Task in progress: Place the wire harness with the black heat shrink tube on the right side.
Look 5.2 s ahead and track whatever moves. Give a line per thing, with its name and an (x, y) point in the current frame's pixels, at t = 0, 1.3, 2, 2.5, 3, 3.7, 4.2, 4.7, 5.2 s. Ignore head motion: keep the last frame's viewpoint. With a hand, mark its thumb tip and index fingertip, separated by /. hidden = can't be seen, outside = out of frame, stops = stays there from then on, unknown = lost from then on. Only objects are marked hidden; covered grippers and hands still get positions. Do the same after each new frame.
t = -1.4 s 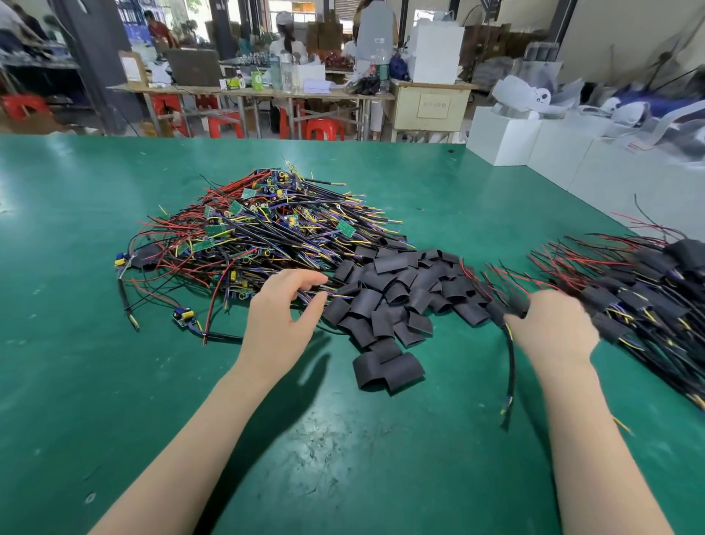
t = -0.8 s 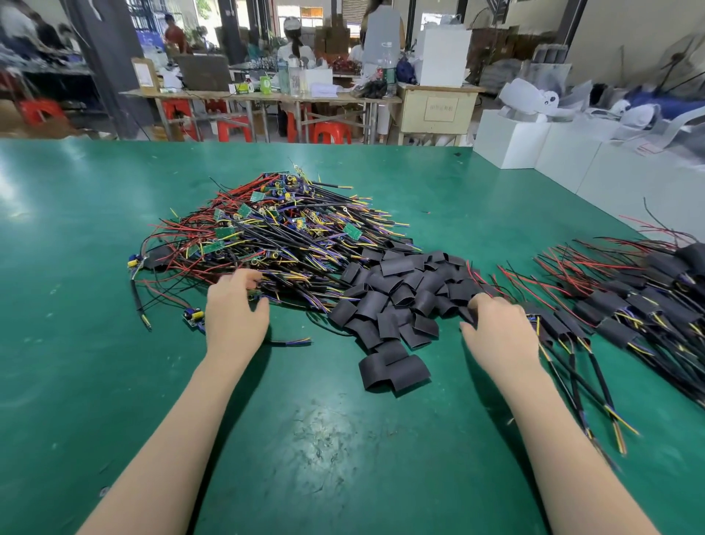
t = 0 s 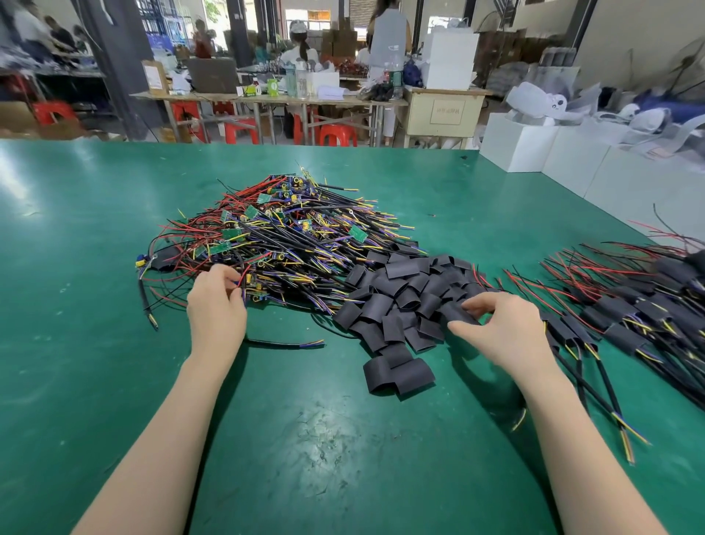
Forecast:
wire harness with small circuit board: (233, 286) (241, 282) (260, 245) (277, 246) (293, 258) (356, 316) (359, 316) (367, 311) (382, 319)
black heat shrink tube: (457, 315) (444, 309) (438, 298) (440, 298) (433, 298) (394, 313) (392, 316) (391, 316) (386, 318)
left hand: (231, 290)/(235, 278) (257, 281)/(242, 293) (270, 246)/(259, 246) (286, 244)/(283, 248) (302, 258)/(294, 263) (359, 295)/(358, 338) (361, 292)/(358, 340) (355, 306)/(356, 309) (356, 322)/(360, 318)
right hand: (452, 323)/(459, 308) (438, 323)/(443, 300) (435, 309)/(438, 293) (435, 308)/(441, 290) (428, 313)/(436, 290) (401, 326)/(394, 299) (391, 327)/(391, 304) (394, 329)/(391, 303) (384, 332)/(383, 307)

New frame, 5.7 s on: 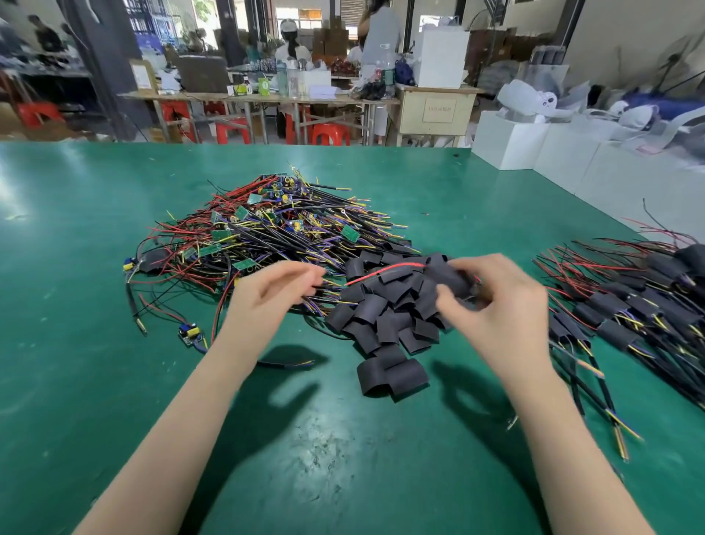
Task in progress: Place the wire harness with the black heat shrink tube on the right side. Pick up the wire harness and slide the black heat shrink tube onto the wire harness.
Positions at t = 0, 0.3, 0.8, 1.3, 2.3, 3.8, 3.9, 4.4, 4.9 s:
wire harness with small circuit board: (444, 275) (446, 281) (390, 314) (395, 312) (540, 318) stops
black heat shrink tube: (446, 276) (448, 282) (393, 314) (397, 313) (540, 318) stops
wire harness with small circuit board: (245, 265) (245, 265) (245, 265) (245, 265) (245, 265) (263, 277) (265, 270) (274, 259) (269, 255)
black heat shrink tube: hidden hidden hidden hidden (449, 317) (420, 301) (427, 300) (429, 302) (416, 304)
left hand: (310, 275)/(323, 272) (322, 278)/(331, 276) (331, 295)/(350, 309) (329, 292)/(345, 307) (227, 294)/(198, 276) (265, 280)/(266, 275) (268, 275)/(270, 266) (265, 259)/(274, 249) (261, 254)/(269, 245)
right hand: (445, 287)/(450, 267) (444, 292)/(450, 271) (396, 327)/(395, 302) (401, 326)/(399, 305) (457, 308)/(464, 296) (420, 317)/(419, 293) (422, 311)/(423, 288) (431, 313)/(428, 290) (420, 318)/(414, 296)

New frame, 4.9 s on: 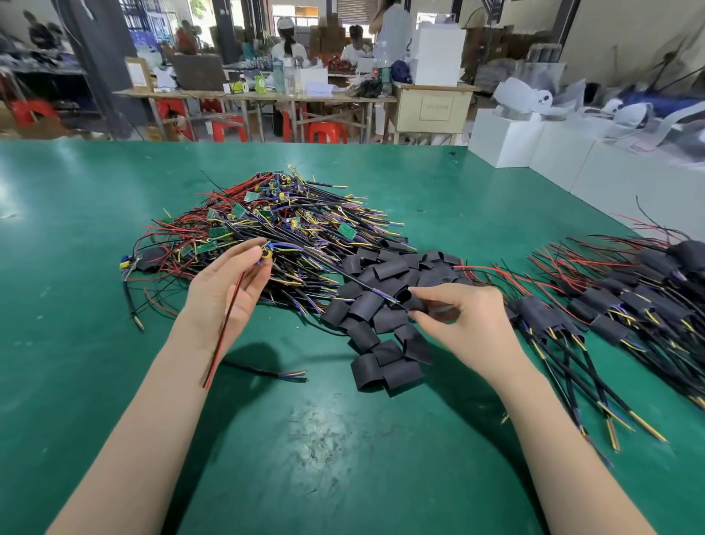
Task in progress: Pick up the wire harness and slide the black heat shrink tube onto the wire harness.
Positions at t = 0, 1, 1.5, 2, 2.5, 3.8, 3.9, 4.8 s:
wire harness with small circuit board: (266, 252) (269, 261) (286, 280) (312, 295) (341, 316) (349, 323) (354, 321) (359, 324)
black heat shrink tube: (412, 300) (420, 291) (424, 296) (413, 304) (370, 314) (368, 321) stops
left hand: (258, 251)/(265, 242) (268, 264)/(271, 250) (288, 284)/(288, 268) (309, 287)/(313, 284) (339, 305)/(342, 311) (345, 315)/(350, 315) (347, 319)/(350, 315) (345, 330)/(345, 318)
right hand: (416, 314)/(410, 292) (415, 303)/(415, 293) (424, 307)/(423, 288) (414, 318)/(415, 298) (379, 321)/(369, 301) (377, 325)/(368, 307) (376, 324)/(367, 306) (374, 329)/(366, 314)

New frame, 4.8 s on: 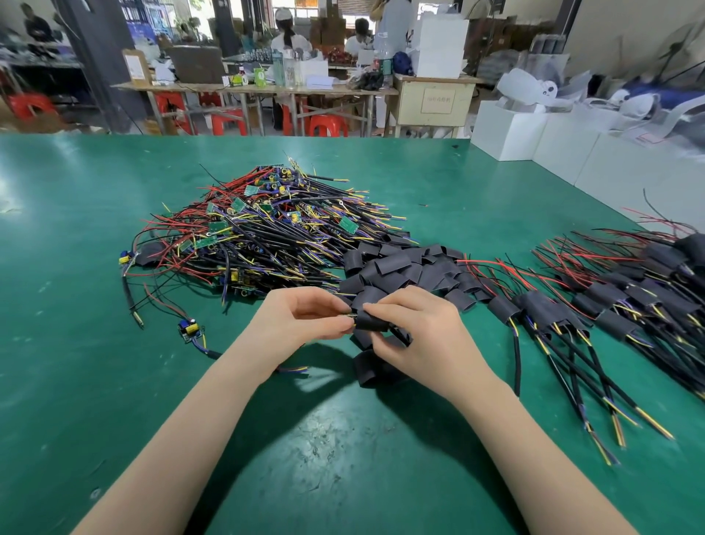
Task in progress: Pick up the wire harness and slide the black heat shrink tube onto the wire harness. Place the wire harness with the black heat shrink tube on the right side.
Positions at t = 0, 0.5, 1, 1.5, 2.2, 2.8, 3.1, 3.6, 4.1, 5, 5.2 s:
wire harness with small circuit board: (361, 320) (358, 317) (366, 320) (378, 320) (381, 287) (552, 305) (548, 307) (541, 310) stops
black heat shrink tube: (371, 320) (376, 319) (383, 322) (387, 319) (382, 287) (552, 305) (548, 307) (541, 310) stops
wire harness with small circuit board: (189, 328) (189, 328) (189, 328) (189, 328) (189, 328) (189, 328) (189, 328) (194, 329) (239, 320) (272, 313) (275, 319)
black heat shrink tube: (418, 341) (418, 341) (418, 341) (418, 341) (418, 341) (418, 341) (418, 341) (418, 340) (422, 345) (409, 318) (402, 312)
left hand: (347, 326)/(347, 313) (344, 320)/(345, 309) (352, 330)/(355, 313) (347, 317)/(345, 308) (333, 291)/(336, 286) (296, 278)/(305, 276) (288, 284)/(297, 279) (236, 297)/(234, 299) (260, 329)/(268, 314) (307, 311)/(309, 307) (321, 317)/(324, 314)
right hand: (376, 325)/(368, 309) (374, 326)/(369, 304) (361, 333)/(363, 308) (375, 325)/(382, 304) (398, 297)/(401, 292) (560, 309)/(579, 321) (522, 272)/(532, 274) (416, 353)/(413, 331) (425, 361)/(416, 338) (410, 329)/(403, 309) (403, 325)/(397, 304)

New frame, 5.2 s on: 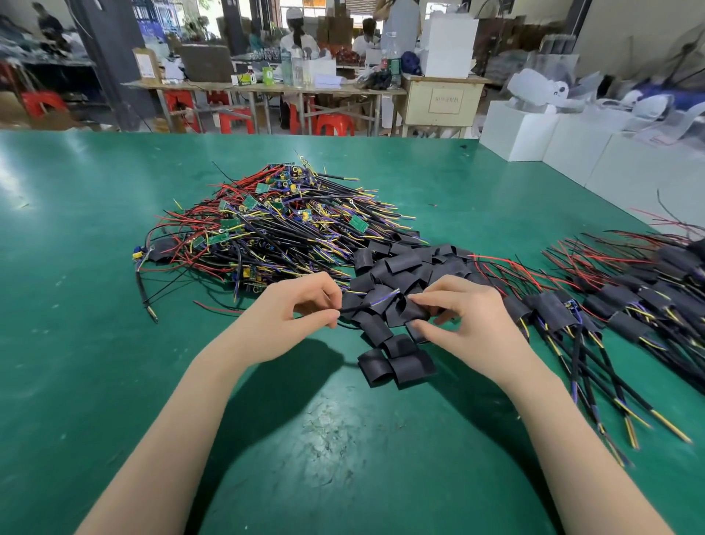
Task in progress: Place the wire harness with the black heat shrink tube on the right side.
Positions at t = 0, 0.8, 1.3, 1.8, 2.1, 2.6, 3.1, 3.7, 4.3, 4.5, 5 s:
wire harness with small circuit board: (292, 314) (299, 324) (311, 325) (324, 330) (351, 305) (364, 302) (366, 303) (376, 313) (374, 315) (375, 316) (380, 313)
black heat shrink tube: (414, 310) (405, 318) (401, 320) (412, 317) (388, 319) (392, 301) (386, 306) (387, 315) stops
left hand: (333, 314)/(337, 310) (344, 326)/(348, 324) (353, 313)/(363, 291) (317, 338)/(323, 325) (338, 315)/(347, 298) (357, 314)/(358, 297) (359, 314)/(368, 292) (355, 322)/(361, 309) (354, 326)/(356, 315) (357, 328)/(359, 317) (363, 327)/(361, 314)
right hand: (415, 324)/(409, 302) (412, 332)/(403, 312) (406, 336)/(401, 323) (416, 330)/(412, 316) (388, 335)/(386, 313) (396, 312)/(394, 290) (391, 321)/(383, 295) (390, 329)/(384, 301) (389, 329)/(387, 307) (386, 329)/(382, 305) (391, 321)/(385, 298)

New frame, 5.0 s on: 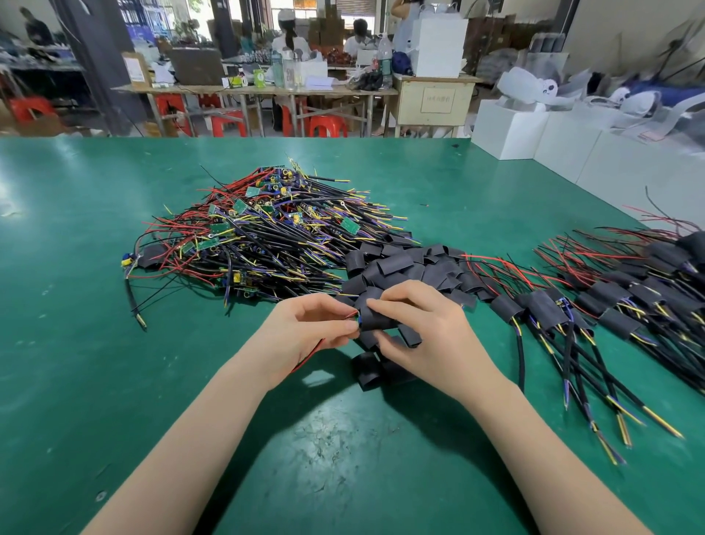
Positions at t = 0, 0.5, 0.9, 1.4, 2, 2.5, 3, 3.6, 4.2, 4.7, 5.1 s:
wire harness with small circuit board: (369, 317) (366, 306) (369, 303) (376, 300) (376, 309) (373, 309) (376, 314) (375, 324) (375, 320) (495, 253) (545, 290)
black heat shrink tube: (376, 315) (371, 307) (374, 303) (379, 300) (378, 309) (375, 309) (377, 314) (375, 324) (376, 320) (495, 253) (545, 290)
left hand: (354, 330)/(352, 317) (356, 313)/(382, 293) (355, 309)/(378, 292) (358, 310)/(373, 290) (351, 310)/(357, 311) (354, 313)/(352, 318) (355, 314)/(357, 317) (367, 333)/(367, 315) (349, 324)/(353, 316) (322, 291)/(329, 283) (307, 291)/(318, 284)
right hand: (382, 324)/(375, 301) (371, 313)/(369, 290) (372, 312)/(371, 288) (378, 307)/(380, 283) (376, 320)/(374, 285) (376, 323)/(377, 296) (378, 324)/(380, 308) (375, 332)/(371, 315) (379, 333)/(373, 306) (498, 257)/(508, 242) (532, 286)/(546, 266)

